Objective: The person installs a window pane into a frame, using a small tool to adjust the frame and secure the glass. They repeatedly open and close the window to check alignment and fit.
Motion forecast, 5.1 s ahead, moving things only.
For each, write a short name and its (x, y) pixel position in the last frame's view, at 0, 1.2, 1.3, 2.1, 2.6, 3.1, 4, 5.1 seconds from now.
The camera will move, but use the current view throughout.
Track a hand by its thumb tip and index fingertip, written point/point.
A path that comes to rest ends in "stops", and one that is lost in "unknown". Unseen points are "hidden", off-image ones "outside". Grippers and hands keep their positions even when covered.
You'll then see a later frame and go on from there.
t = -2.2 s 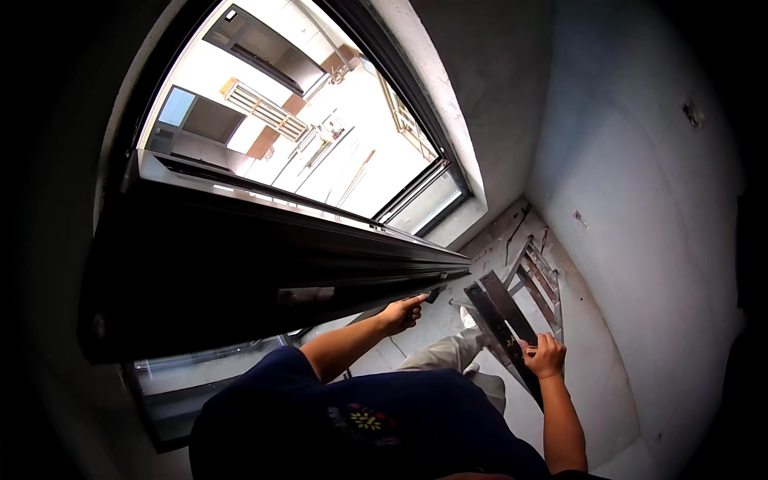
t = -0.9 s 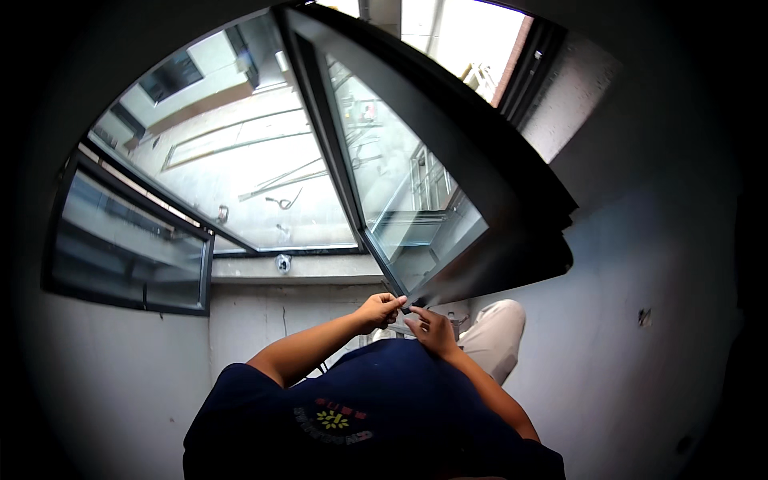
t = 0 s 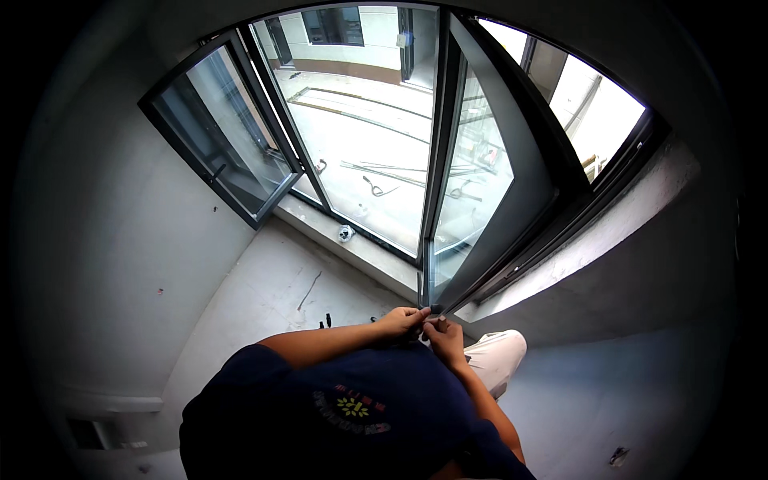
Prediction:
small flat wooden tool: (442, 324) (450, 318) (448, 319) (432, 335) (443, 340) (469, 337) (444, 343) (482, 346)
left hand: (428, 308)/(422, 326) (423, 310)/(427, 313) (423, 309)/(426, 313) (424, 317)/(426, 326) (429, 324)/(431, 330) (449, 322)/(450, 327) (426, 330)/(423, 332) (457, 276)/(464, 254)
right hand: (426, 324)/(423, 327) (433, 313)/(429, 315) (431, 314)/(426, 317) (433, 325)/(430, 316) (438, 332)/(438, 327) (455, 330)/(459, 322) (440, 342)/(443, 339) (471, 350)/(474, 334)

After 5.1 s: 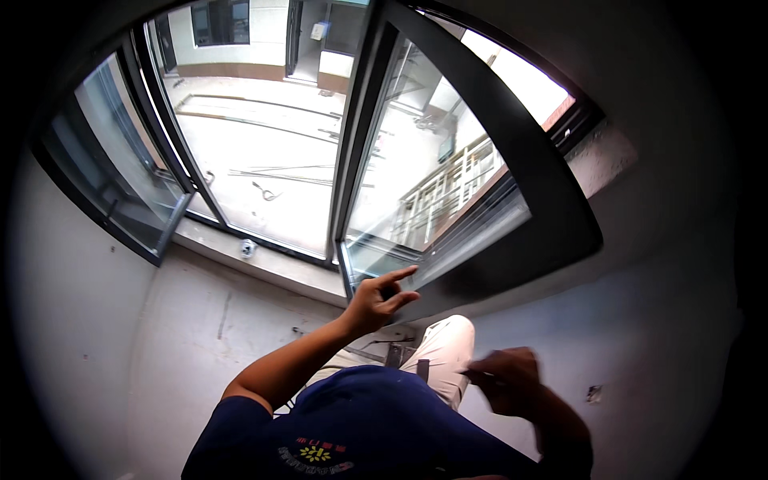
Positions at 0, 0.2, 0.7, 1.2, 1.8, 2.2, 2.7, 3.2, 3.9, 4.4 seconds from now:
dark-framed glass window sash: (438, 174) (428, 170) (407, 197) (413, 201) (418, 202) (417, 201) (437, 193) stops
small flat wooden tool: (480, 376) (456, 265) (393, 84) (405, 71) (402, 67) (403, 70) (415, 156) (427, 345) (381, 350) (484, 348)
handful of black plastic clips: hidden hidden (445, 268) (460, 266) (459, 270) (458, 270) hidden hidden (358, 337) hidden
left hand: (414, 298)/(416, 271) (443, 293)/(448, 267) (460, 282)/(467, 263) (466, 285)/(475, 266) (466, 288)/(474, 269) (466, 286)/(473, 267) (432, 260)/(433, 278) (422, 287)/(412, 312) (378, 303)/(371, 324) (356, 172)/(367, 187)
right hand: (467, 380)/(471, 368) (598, 318)/(605, 268) (393, 73)/(389, 71) (406, 63)/(402, 62) (400, 63)/(399, 55) (400, 67)/(401, 58) (400, 178)/(408, 165) (404, 342)/(417, 313) (368, 339)/(374, 335) (469, 340)/(469, 337)

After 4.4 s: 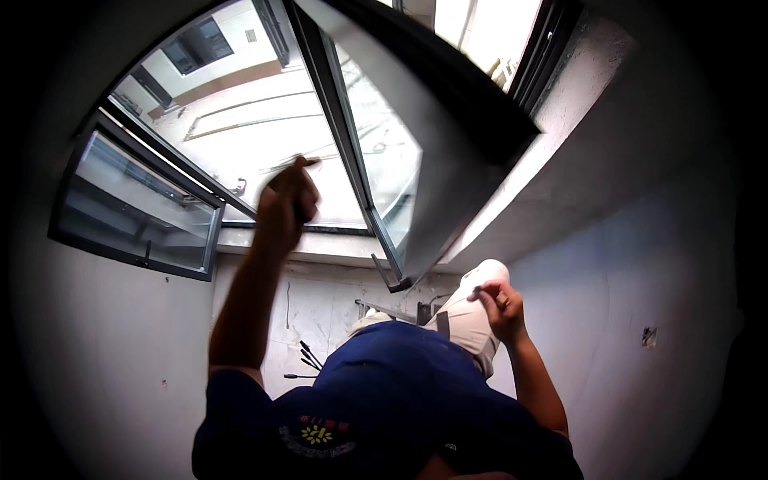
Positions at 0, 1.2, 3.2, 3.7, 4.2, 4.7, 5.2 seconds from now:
dark-framed glass window sash: (408, 150) (371, 141) (384, 148) (398, 178) (413, 210) (417, 189) (417, 189)
small flat wooden tool: (500, 300) (345, 57) (427, 136) (470, 220) (439, 304) (444, 316) hidden
handful of black plastic clips: hidden hidden hidden hidden hidden (327, 300) (383, 323)
left hand: (295, 159)/(315, 168) (480, 17)/(452, 27) (482, 16)/(447, 24) unknown
right hand: (482, 293)/(482, 290) (339, 59)/(338, 57) (419, 126)/(419, 136) (472, 212)/(466, 216) (437, 291)/(445, 284) (435, 317)/(445, 306) (405, 318)/(405, 302)

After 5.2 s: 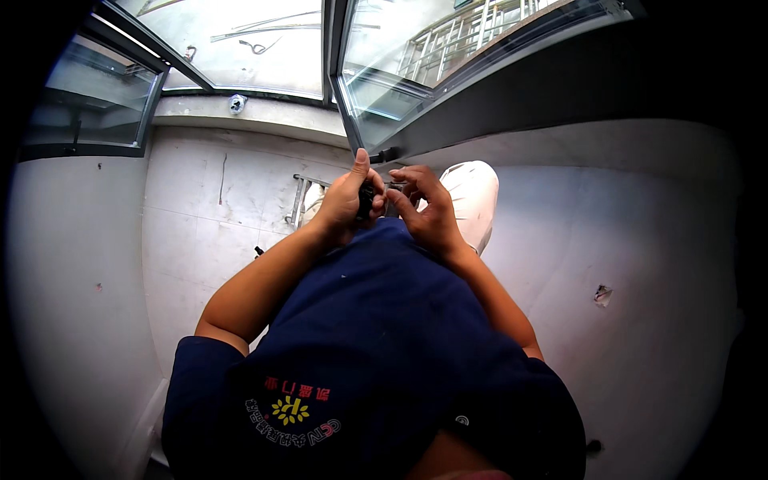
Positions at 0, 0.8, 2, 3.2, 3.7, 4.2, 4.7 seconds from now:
dark-framed glass window sash: (450, 54) (450, 54) (450, 54) outside outside outside outside
handful of black plastic clips: (365, 199) (399, 210) (402, 216) hidden hidden hidden hidden
small black plastic clip: hidden hidden hidden (530, 94) (591, 16) hidden hidden
left hand: (359, 150)/(377, 187) (388, 167)/(412, 203) (399, 174)/(405, 210) unknown
right hand: (392, 196)/(395, 177) (404, 219)/(404, 206) (421, 212)/(425, 208) (534, 104)/(533, 88) (591, 24)/(583, 11) (614, 27)/(608, 26) (613, 44)/(618, 50)

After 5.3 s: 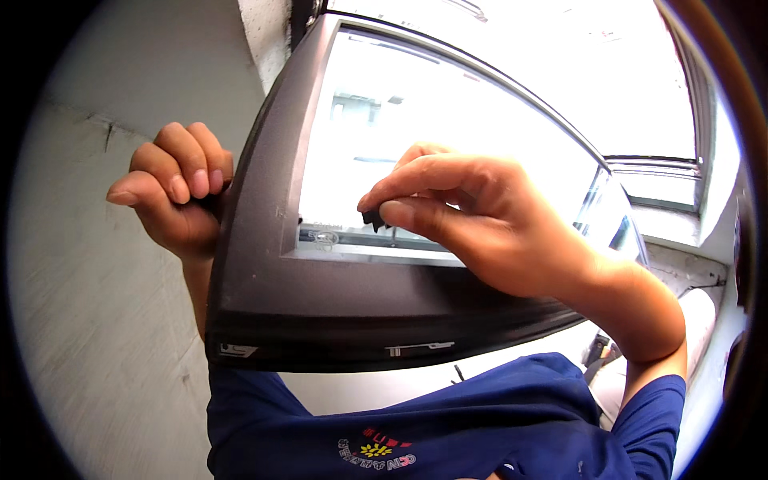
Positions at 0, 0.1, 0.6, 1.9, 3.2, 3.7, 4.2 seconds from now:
dark-framed glass window sash: (432, 138) (444, 139) (429, 132) (461, 153) (491, 133) (632, 103) (632, 103)
handful of black plastic clips: (214, 202) (219, 201) (207, 188) hidden hidden hidden (511, 315)
left hand: (112, 208)/(183, 191) (115, 205)/(185, 189) (117, 179)/(181, 177) (126, 191)/(185, 190) (132, 93)/(171, 96) (302, 199)/(337, 200) (504, 280)/(519, 309)
right hand: (392, 222)/(378, 215) (399, 220)/(384, 212) (403, 214)/(390, 205) (388, 332)/(403, 238) (322, 210)/(405, 147) (556, 420)/(590, 413) (494, 328)/(494, 311)

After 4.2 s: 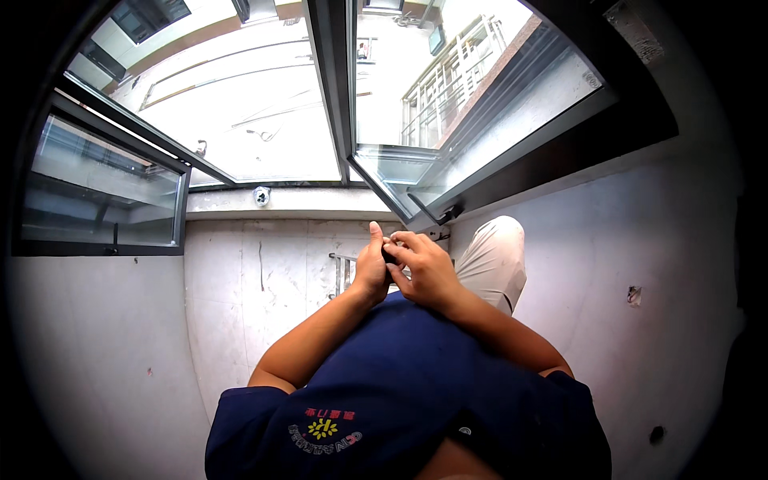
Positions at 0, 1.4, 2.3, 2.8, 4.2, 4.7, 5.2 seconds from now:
handful of black plastic clips: (390, 254) (434, 243) hidden hidden hidden hidden hidden
left hand: (371, 224)/(396, 247) (451, 203)/(459, 225) (440, 230)/(450, 238) (433, 239)/(442, 245) (442, 250)/(448, 261) stops
right hand: (396, 265)/(390, 249) (473, 224)/(466, 213) (549, 113)/(544, 116) (568, 130)/(565, 117) (568, 166)/(544, 139) (574, 163)/(537, 115) (570, 173)/(535, 125)

